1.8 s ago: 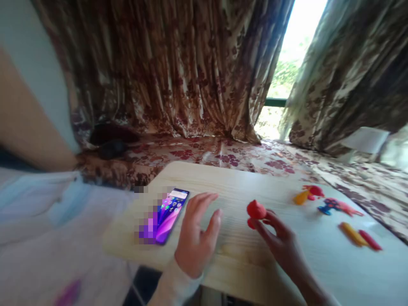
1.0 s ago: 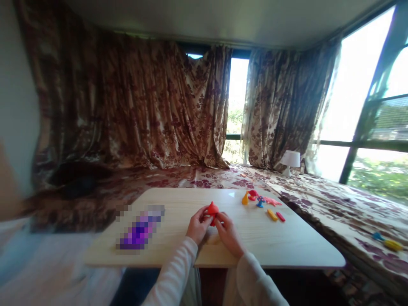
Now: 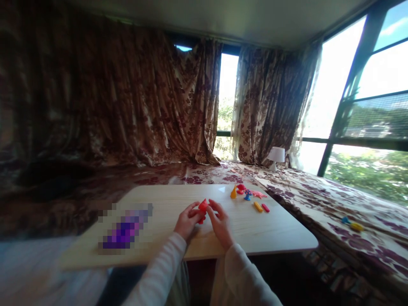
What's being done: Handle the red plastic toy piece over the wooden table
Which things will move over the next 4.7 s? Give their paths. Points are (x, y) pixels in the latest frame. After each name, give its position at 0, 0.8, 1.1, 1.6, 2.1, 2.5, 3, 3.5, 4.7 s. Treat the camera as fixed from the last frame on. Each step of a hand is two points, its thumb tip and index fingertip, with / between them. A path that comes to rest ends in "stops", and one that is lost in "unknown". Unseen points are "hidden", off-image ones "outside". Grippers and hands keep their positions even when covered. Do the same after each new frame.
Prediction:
red plastic toy piece: (203, 211) (196, 207) (196, 206) (197, 207) (196, 206) (198, 205) (198, 205) (196, 206) (199, 217)
left hand: (206, 213)/(201, 204) (196, 206)/(197, 201) (197, 206)/(197, 201) (198, 206)/(198, 202) (198, 208)/(196, 201) (198, 209)/(196, 200) (198, 208)/(196, 199) (198, 209)/(191, 196) (195, 224)/(194, 202)
right hand: (208, 206)/(206, 202) (200, 216)/(197, 216) (200, 216)/(197, 212) (201, 216)/(198, 216) (201, 216)/(199, 214) (202, 216)/(199, 213) (203, 215)/(200, 214) (205, 214)/(201, 212) (198, 221)/(198, 223)

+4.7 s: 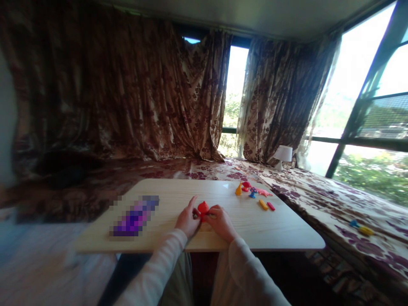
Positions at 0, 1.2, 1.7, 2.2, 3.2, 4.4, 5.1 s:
red plastic toy piece: (203, 211) (251, 194) (249, 194) (245, 194) (233, 193) (221, 202) (210, 207)
left hand: (199, 218)/(199, 196) (195, 212)/(193, 196) (195, 212)/(193, 198) (195, 212)/(194, 199) (223, 196)/(218, 187) (134, 217)/(148, 212) (208, 205)/(210, 198)
right hand: (202, 215)/(203, 217) (249, 197)/(250, 201) (248, 198)/(249, 201) unknown

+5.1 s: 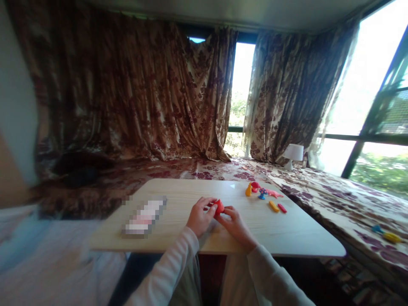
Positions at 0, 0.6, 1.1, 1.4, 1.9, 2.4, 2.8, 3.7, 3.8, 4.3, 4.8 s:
right hand: (215, 214)/(214, 214) (217, 218)/(216, 219) (216, 214)/(215, 206) (218, 213)/(216, 214) (217, 213)/(214, 214) (216, 213)/(214, 213) (215, 212)/(212, 215) (217, 212)/(212, 212) (216, 212)/(211, 211) (215, 212)/(212, 216) (215, 212)/(213, 213)

